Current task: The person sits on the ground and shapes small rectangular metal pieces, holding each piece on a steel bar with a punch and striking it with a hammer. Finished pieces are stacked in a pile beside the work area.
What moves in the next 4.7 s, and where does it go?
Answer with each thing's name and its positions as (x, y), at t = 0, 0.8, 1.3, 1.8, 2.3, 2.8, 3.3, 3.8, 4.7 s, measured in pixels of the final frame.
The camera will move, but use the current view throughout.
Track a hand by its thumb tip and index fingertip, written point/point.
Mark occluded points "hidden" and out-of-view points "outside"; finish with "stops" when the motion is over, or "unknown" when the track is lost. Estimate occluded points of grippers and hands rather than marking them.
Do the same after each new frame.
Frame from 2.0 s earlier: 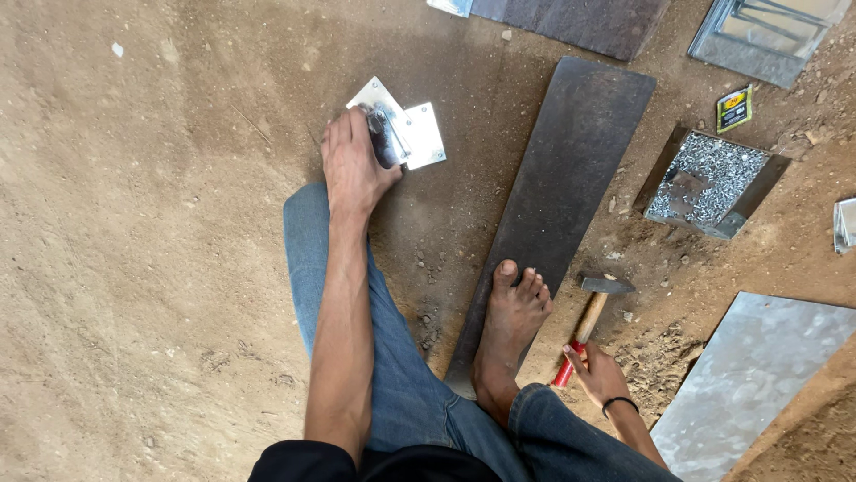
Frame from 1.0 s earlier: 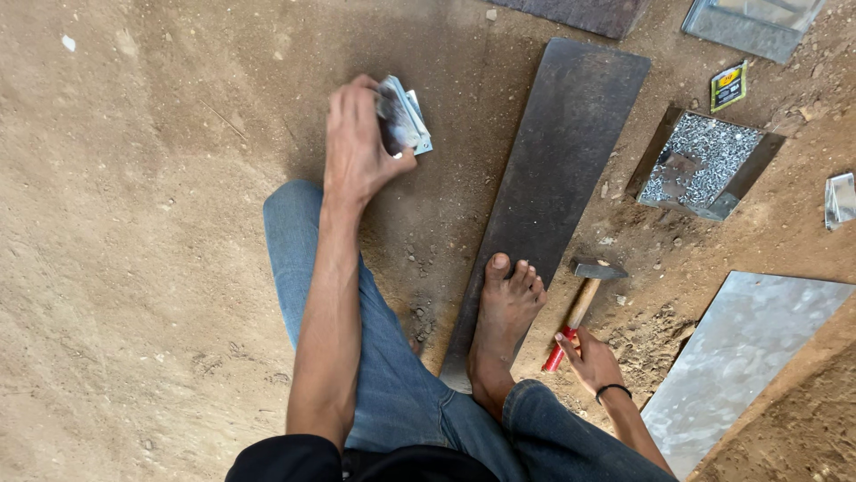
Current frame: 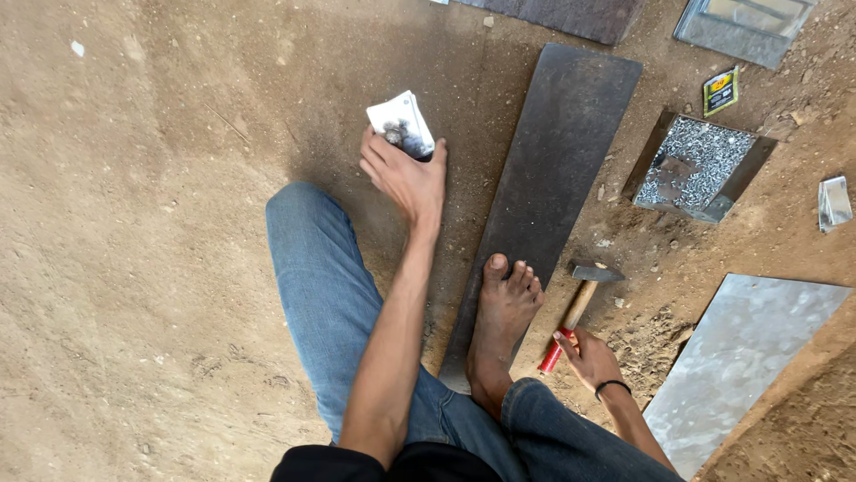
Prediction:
steel punch: (395, 135) (379, 139) outside (614, 38) (597, 55) (592, 48) (593, 52) (595, 62) (587, 70)
left hand: (441, 145)/(374, 130) (432, 136)/(361, 132) (663, 8)/outside (619, 53)/(605, 35) (601, 71)/(590, 54) (596, 67)/(584, 46) (596, 70)/(583, 53) (597, 78)/(588, 58) (591, 83)/(579, 67)
right hand: (557, 336)/(569, 346) (552, 332)/(563, 340) (743, 118)/(742, 119) outside outside outside outside outside (710, 36)/(737, 5)

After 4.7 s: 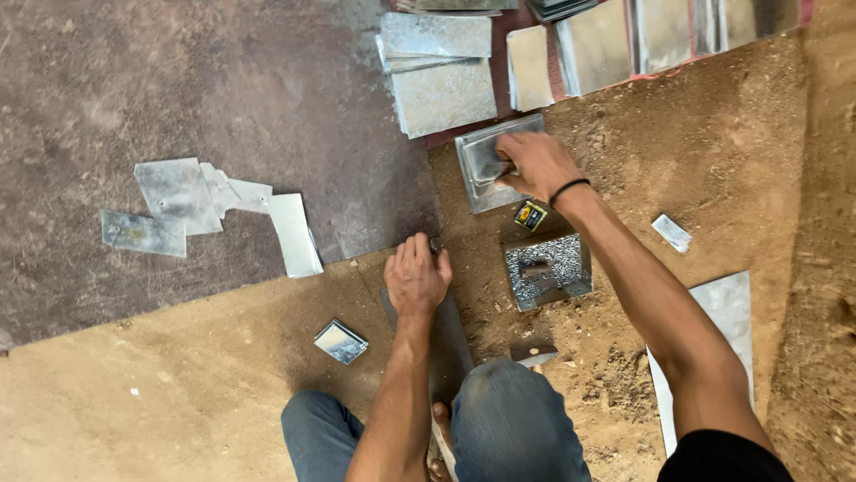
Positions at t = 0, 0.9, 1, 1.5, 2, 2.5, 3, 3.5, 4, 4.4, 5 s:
steel punch: (433, 246) (384, 360) (375, 372) hidden hidden hidden hidden (369, 390) (356, 396) (377, 375) (345, 369)
rectangular galvanized metal plates: (492, 167) (436, 344) (428, 355) (428, 371) (438, 380) (465, 346) (501, 341) (440, 374) (432, 374) (439, 342) (491, 320)
rectangular galvanized metal plates: hidden hidden hidden (393, 387) (389, 394) (397, 348) (439, 257) (421, 281) stops
left hand: (441, 252)/(426, 249) (426, 350)/(397, 353) (419, 368)/(397, 358) (403, 382)/(393, 363) (411, 397)/(398, 370) (407, 346)/(385, 324) (432, 277)/(415, 239) (413, 379)/(384, 387) (394, 386)/(378, 376) (415, 373)/(388, 365) (367, 351)/(351, 362)
right hand: (503, 181)/(507, 157) (430, 352)/(426, 325) (422, 361)/(418, 338) (425, 373)/(422, 353) (439, 384)/(436, 362) (474, 350)/(470, 326) (513, 345)/(511, 323) (461, 367)/(462, 345) (458, 374)/(453, 348) (451, 361)/(453, 347) (498, 342)/(508, 337)

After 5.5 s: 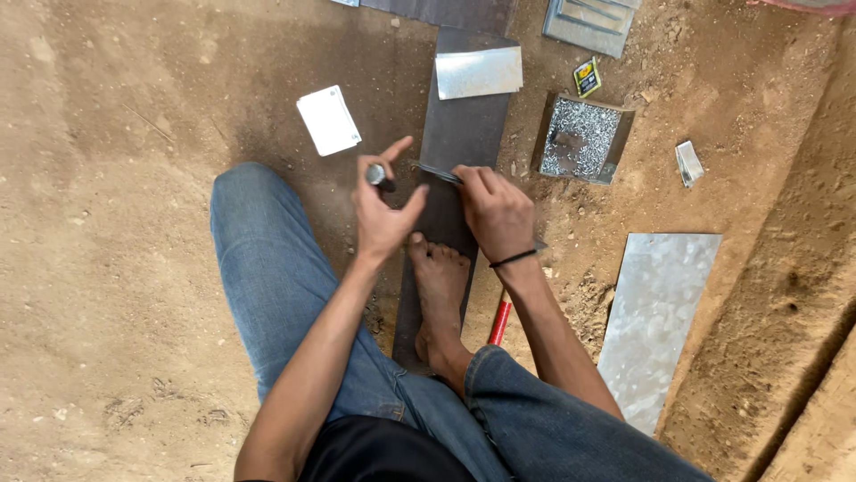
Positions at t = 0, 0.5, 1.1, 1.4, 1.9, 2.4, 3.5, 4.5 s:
steel punch: (380, 178) (414, 181) (410, 184) (389, 158) (375, 163) (353, 199) (383, 181) (392, 179)
rectangular galvanized metal plates: (443, 173) (464, 174) (458, 169) (458, 169) (445, 172) (410, 209) (425, 212) (435, 211)
left hand: (415, 185)/(389, 177) (432, 175)/(425, 171) (425, 167)/(421, 171) (422, 156)/(401, 162) (420, 163)/(392, 164) (388, 201)/(367, 202) (406, 190)/(388, 191) (417, 187)/(402, 190)
right hand: (471, 184)/(470, 173) (487, 186)/(490, 169) (490, 181)/(486, 169) (479, 188)/(479, 171) (444, 212)/(472, 170) (553, 145)/(580, 133) (448, 184)/(465, 151) (446, 197)/(468, 181)

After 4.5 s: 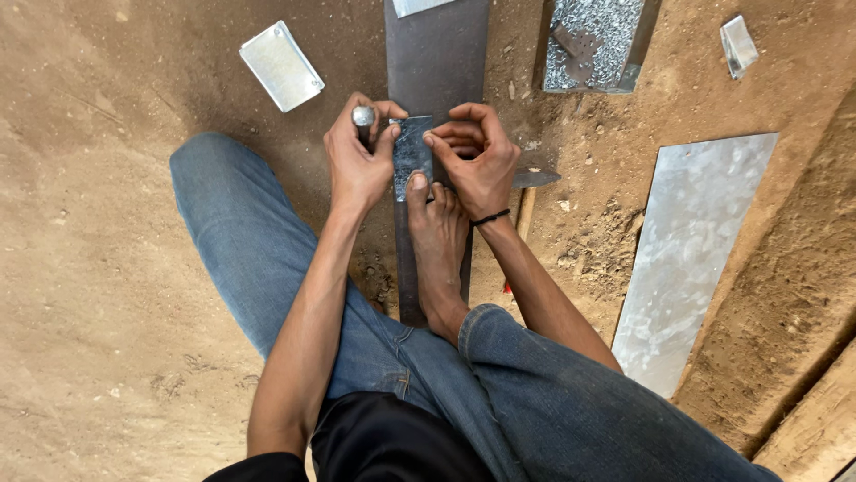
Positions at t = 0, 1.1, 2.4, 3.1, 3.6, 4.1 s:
red-handled hammer: (524, 221) (590, 219) (552, 189) (492, 176) (476, 177) (629, 324)
steel punch: (362, 123) (420, 113) (429, 98) (431, 99) (344, 65) (426, 97)
left hand: (394, 128)/(376, 134) (415, 121)/(425, 96) (424, 106)/(425, 77) (422, 114)/(429, 80) (355, 81)/(347, 49) (424, 112)/(430, 87)
right hand: (430, 134)/(453, 111) (551, 254)/(550, 231) (542, 228)/(533, 208) (505, 214)/(507, 215) (507, 215)/(509, 215) (548, 264)/(537, 244)

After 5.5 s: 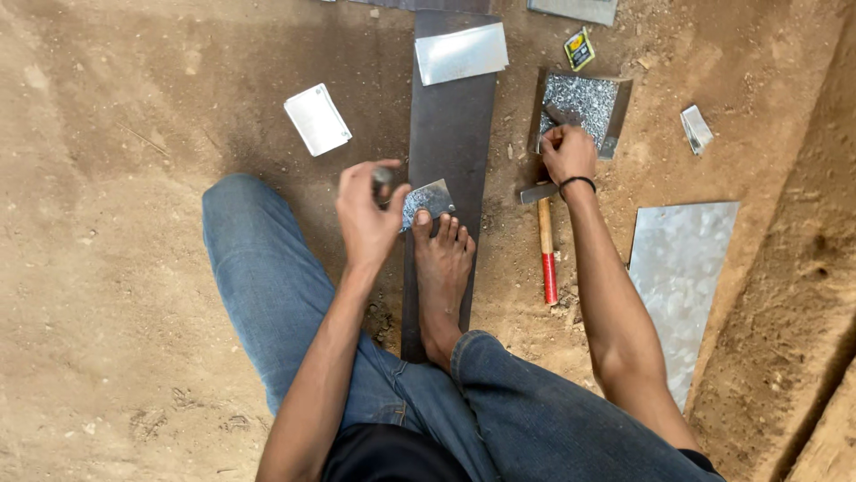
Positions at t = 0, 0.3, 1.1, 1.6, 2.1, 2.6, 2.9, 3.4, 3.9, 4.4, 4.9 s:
red-handled hammer: (546, 238) (546, 238) (546, 238) (546, 238) (523, 263) (500, 273) (574, 343) (488, 249) (716, 410) (503, 248) (498, 268)
steel punch: (383, 181) (349, 210) (345, 206) (321, 183) (425, 167) (434, 164) (446, 171) (444, 175) (363, 185) (292, 178) (249, 160)
rectangular galvanized metal plates: (427, 204) (413, 207) (416, 207) (425, 210) (425, 210) (425, 210) (425, 210) (425, 210) (415, 202) (351, 155) (218, 106)
rectangular galvanized metal plates: (461, 54) (461, 54) (461, 54) (461, 54) (461, 54) (461, 54) (461, 54) (461, 54) (461, 54) (461, 54) (419, 41)
left hand: (402, 187)/(388, 173) (383, 210)/(361, 210) (382, 214)/(360, 212) (353, 185)/(351, 178) (433, 179)/(439, 161) (436, 174)/(442, 153) (443, 180)/(449, 161) (441, 182)/(447, 162) (399, 193)/(368, 191) (332, 168)/(305, 177) (279, 138)/(253, 143)
right hand: (541, 137)/(547, 135) (584, 127)/(583, 122) (449, 196)/(451, 188) (504, 202)/(520, 195) (528, 273)/(515, 276) (519, 289)/(525, 285) (526, 287)/(530, 274) (512, 275)/(519, 272) (560, 292)/(564, 266) (524, 272)/(540, 251) (474, 94)/(483, 39)

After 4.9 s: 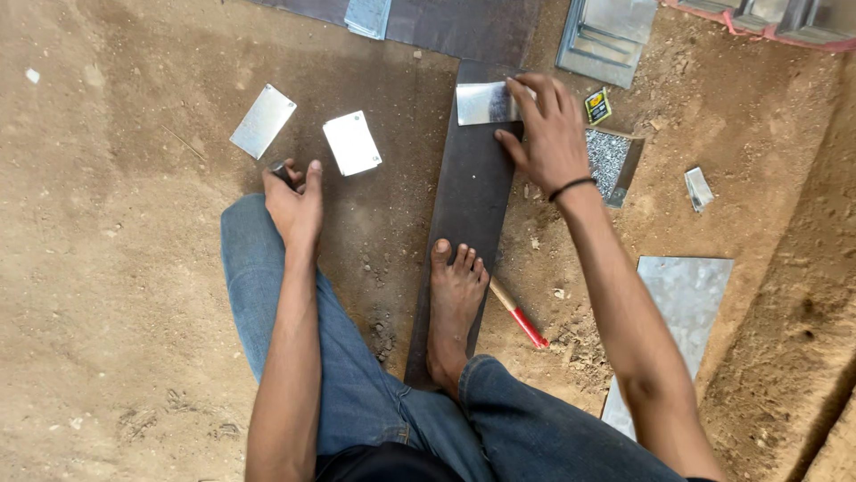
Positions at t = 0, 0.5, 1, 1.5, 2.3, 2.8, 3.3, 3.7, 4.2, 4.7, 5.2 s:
red-handled hammer: (507, 300) (507, 300) (507, 300) (507, 300) (507, 300) (507, 300) (507, 300) (507, 300) (507, 300) (507, 300) (554, 277)
steel punch: (284, 174) (316, 167) (421, 155) (435, 175) (410, 171) (389, 189) (381, 180) (396, 180) (410, 181) (364, 159) (458, 177)
rectangular galvanized metal plates: (490, 103) (494, 109) (473, 166) (491, 179) (478, 183) (441, 217) (438, 217) (436, 218) (446, 219) stops
left hand: (315, 157)/(289, 159) (345, 154)/(332, 162) (452, 166)/(433, 152) (452, 169)/(450, 162) (443, 175)/(424, 177) (410, 197)/(393, 202) (417, 192)/(391, 193) (419, 195)/(403, 193) (433, 193)/(416, 192) (398, 161)/(393, 157) (459, 188)/(466, 169)
right hand: (502, 137)/(516, 90) (493, 146)/(518, 106) (480, 171)/(484, 150) (505, 185)/(498, 174) (471, 207)/(478, 185) (559, 179)/(568, 168) (579, 171)/(579, 170) (495, 193)/(499, 182) (466, 207)/(490, 188) (497, 263)/(515, 259) (546, 310)/(536, 301)

